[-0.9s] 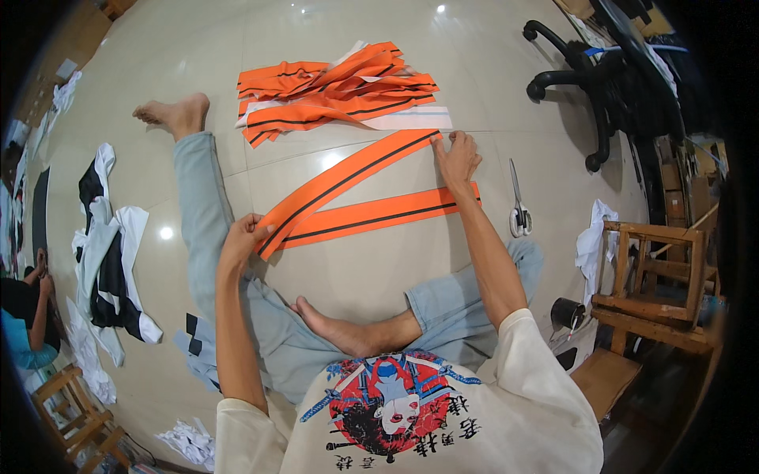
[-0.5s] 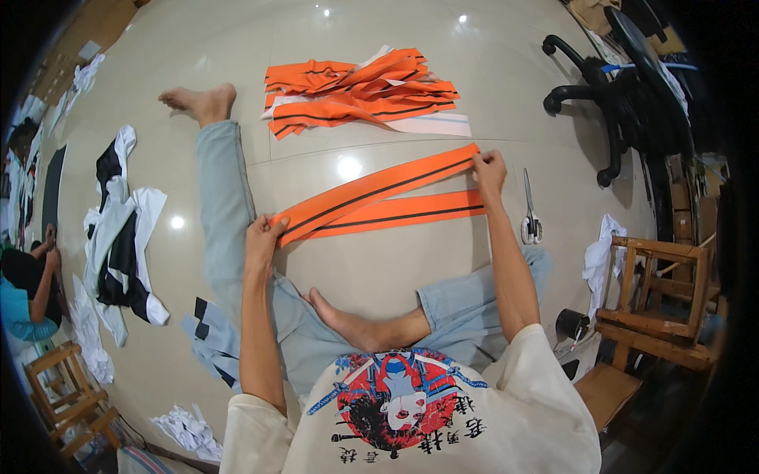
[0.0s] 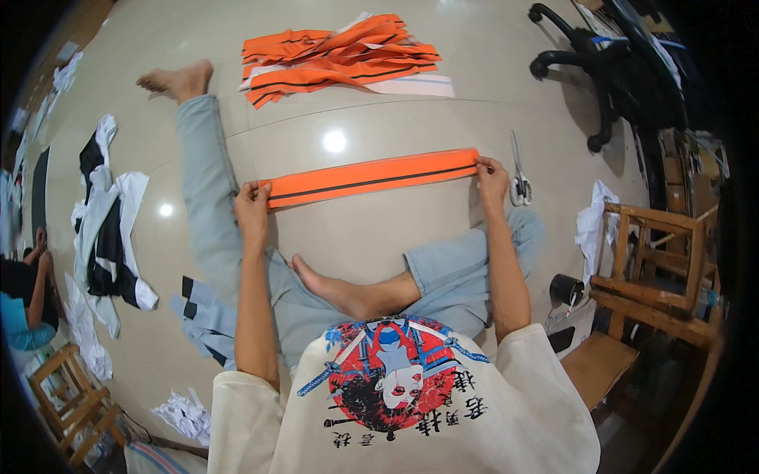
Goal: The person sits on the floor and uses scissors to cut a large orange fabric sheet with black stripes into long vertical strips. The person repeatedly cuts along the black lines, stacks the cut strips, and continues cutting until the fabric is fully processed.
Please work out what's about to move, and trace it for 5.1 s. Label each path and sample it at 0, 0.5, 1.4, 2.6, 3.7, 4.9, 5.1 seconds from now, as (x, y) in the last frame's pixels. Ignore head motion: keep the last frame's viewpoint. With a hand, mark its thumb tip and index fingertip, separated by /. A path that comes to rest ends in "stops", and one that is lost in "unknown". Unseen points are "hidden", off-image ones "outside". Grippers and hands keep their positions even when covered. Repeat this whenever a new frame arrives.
orange fabric strip with black stripe: (406, 85) (406, 85) (406, 85) (390, 148) (376, 179) (372, 173) (365, 174)
left hand: (267, 182)/(266, 184) (262, 184)/(260, 188) (262, 187)/(252, 181) (291, 120)/(312, 103) (268, 186)/(264, 187) (260, 183)/(251, 181) (256, 162)/(247, 161)
right hand: (479, 163)/(476, 158) (481, 160)/(480, 155) (474, 156)/(476, 150) (470, 144)/(472, 133) (478, 163)/(484, 150) (478, 156)/(488, 146) (461, 123)/(463, 123)

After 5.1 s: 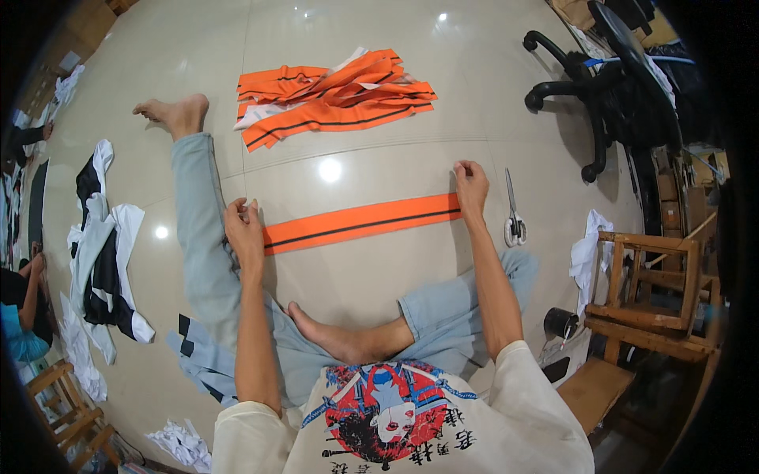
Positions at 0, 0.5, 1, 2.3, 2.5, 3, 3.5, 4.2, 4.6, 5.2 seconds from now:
orange fabric strip with black stripe: (339, 117) (340, 122) (391, 182) (364, 224) (363, 220) (361, 223) (365, 224) (365, 224) (365, 224) hidden
orange fabric strip with black stripe: hidden hidden (326, 113) (326, 113) (326, 113) (326, 113) (326, 113) (349, 129) (360, 215) (363, 224)
left hand: (253, 204)/(243, 201) (361, 177)/(365, 179) (306, 150)/(317, 138) (263, 229)/(260, 237) (265, 225)/(261, 232) (263, 234)/(251, 226) (259, 211)/(246, 207) (260, 167)/(257, 174) (255, 220)/(251, 222) (258, 233)/(254, 233)
right hand: (458, 164)/(461, 163) (430, 117)/(436, 124) (481, 202)/(483, 184) (469, 203)/(465, 193) (467, 200)/(464, 189) (469, 201)/(476, 183) (464, 184)/(471, 172) (445, 119)/(450, 120) (472, 196)/(470, 187) (467, 204)/(468, 193)

